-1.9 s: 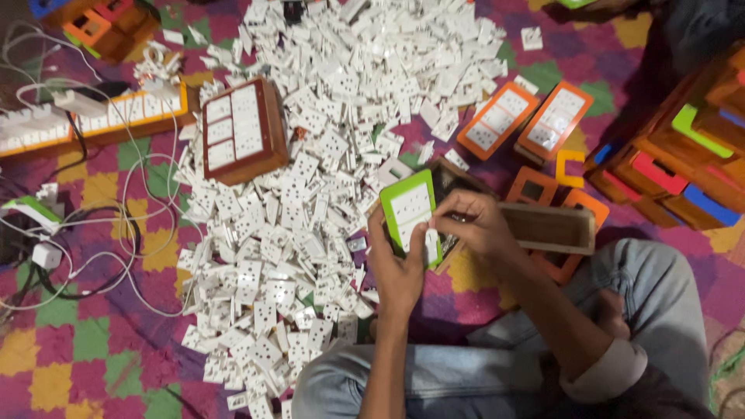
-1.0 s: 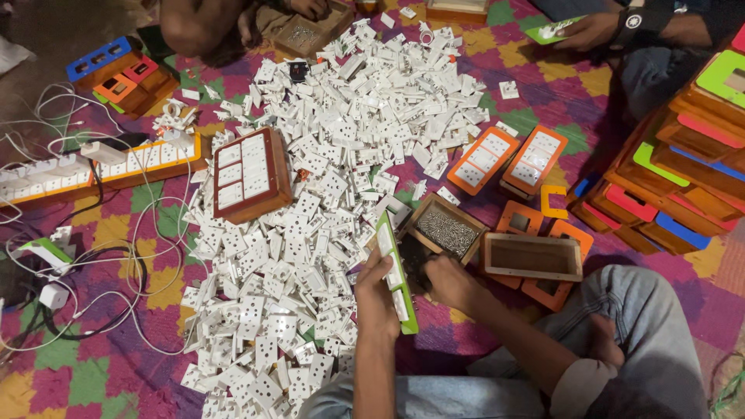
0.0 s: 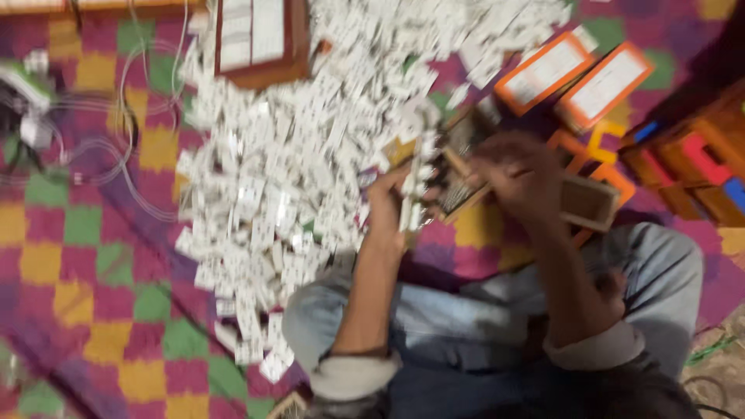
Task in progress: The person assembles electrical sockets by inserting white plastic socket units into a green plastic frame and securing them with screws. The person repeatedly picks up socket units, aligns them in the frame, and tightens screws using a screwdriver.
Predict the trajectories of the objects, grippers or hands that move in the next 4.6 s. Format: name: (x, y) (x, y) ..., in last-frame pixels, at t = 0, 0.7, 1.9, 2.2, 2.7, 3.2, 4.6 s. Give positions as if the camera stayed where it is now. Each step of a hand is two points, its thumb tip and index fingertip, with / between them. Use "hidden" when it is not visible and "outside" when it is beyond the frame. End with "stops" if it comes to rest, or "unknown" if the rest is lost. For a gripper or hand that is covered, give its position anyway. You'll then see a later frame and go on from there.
green faceplate with white sockets: (417, 184) (435, 189) (439, 187) (444, 189) (442, 186) (431, 177) (433, 180)
left hand: (406, 166)/(427, 160) (427, 175)/(451, 181) (430, 175)/(451, 171) (433, 177)/(452, 170) (432, 176)/(451, 175) (425, 164)/(447, 172) (424, 156)/(443, 157)
right hand: (479, 164)/(484, 153) (457, 178)/(470, 167) (452, 185)/(461, 173) (453, 188)/(468, 163) (454, 186)/(467, 167) (457, 172)/(453, 169) (465, 179)/(460, 151)

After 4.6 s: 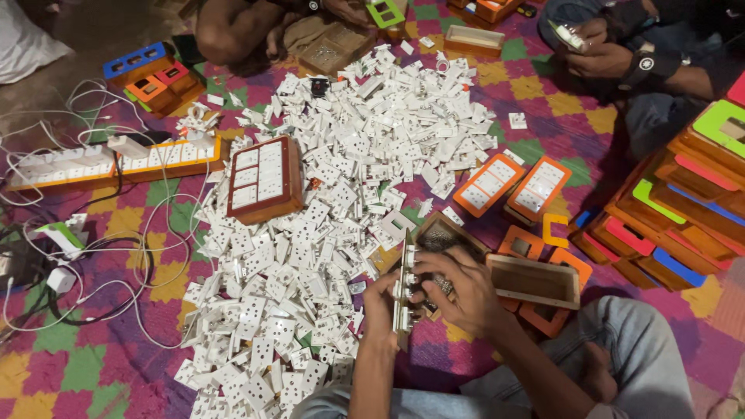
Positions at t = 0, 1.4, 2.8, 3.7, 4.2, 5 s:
green faceplate with white sockets: (405, 289) (397, 264) (407, 249) (387, 269) (391, 274) (417, 278)
left hand: (397, 271)/(412, 271) (394, 260)/(388, 239) (422, 268)/(386, 239) (384, 272)/(383, 249) (385, 276)/(389, 254) (407, 277)/(424, 273)
right hand: (429, 285)/(421, 263) (456, 270)/(457, 262) (433, 262)/(440, 255) (432, 305)/(433, 296) (428, 289)/(432, 283) (432, 284)/(425, 278)

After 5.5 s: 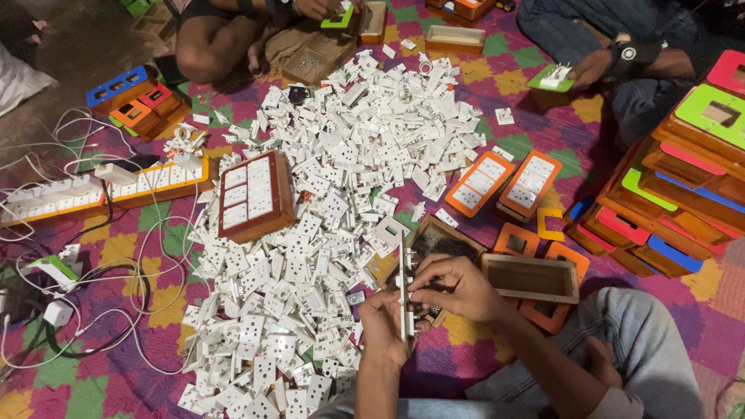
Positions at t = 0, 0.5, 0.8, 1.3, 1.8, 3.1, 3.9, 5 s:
green faceplate with white sockets: (404, 289) (399, 287) (401, 290) (401, 289) (397, 287) (392, 278) (380, 266) hidden
left hand: (394, 292)/(411, 288) (390, 286)/(401, 267) (392, 290)/(404, 265) (391, 289)/(404, 262) (387, 289)/(401, 268) (380, 286)/(396, 280) (396, 272)/(377, 249) (400, 273)/(361, 263)
right hand: (419, 298)/(411, 292) (412, 297)/(407, 288) (412, 299)/(409, 292) (414, 297)/(409, 289) (412, 293)/(411, 284) (408, 298)/(400, 279) (441, 264)/(454, 263) (421, 286)/(421, 282)

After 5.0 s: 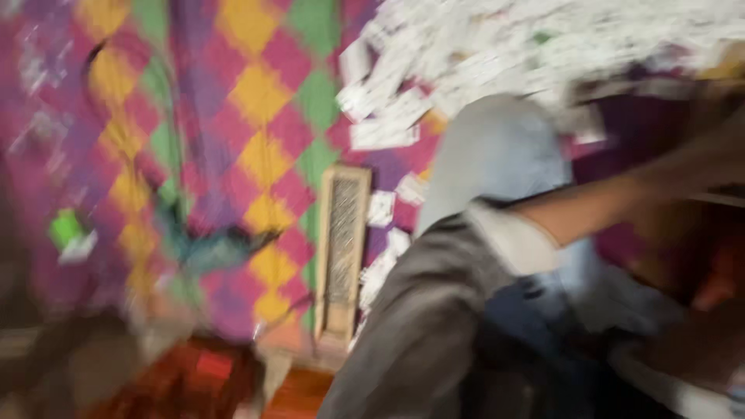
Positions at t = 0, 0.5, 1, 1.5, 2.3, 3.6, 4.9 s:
right hand: (728, 137)/(737, 134) outside outside (706, 165)/(716, 155) outside outside outside

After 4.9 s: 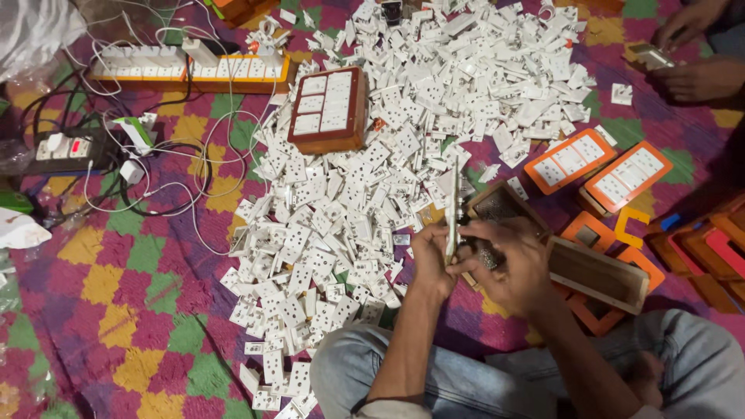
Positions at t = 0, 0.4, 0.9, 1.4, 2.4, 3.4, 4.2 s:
green faceplate with white sockets: (454, 213) (451, 208) (451, 214) (456, 206) (547, 293) (581, 285) (589, 157)
empty wooden socket box: (596, 276) (596, 276) (596, 276) (596, 276) (573, 267) (572, 300) (567, 170)
left hand: (442, 223)/(462, 219) (442, 223)/(462, 221) (442, 227)/(466, 224) (441, 223)/(466, 220) (509, 295)/(522, 254) (485, 263)/(488, 240) (481, 252)/(484, 239)
right hand: (461, 255)/(464, 227) (461, 254)/(466, 224) (456, 268)/(465, 224) (456, 259)/(466, 211) (580, 325)/(580, 258) (612, 322)/(620, 267) (575, 194)/(608, 182)

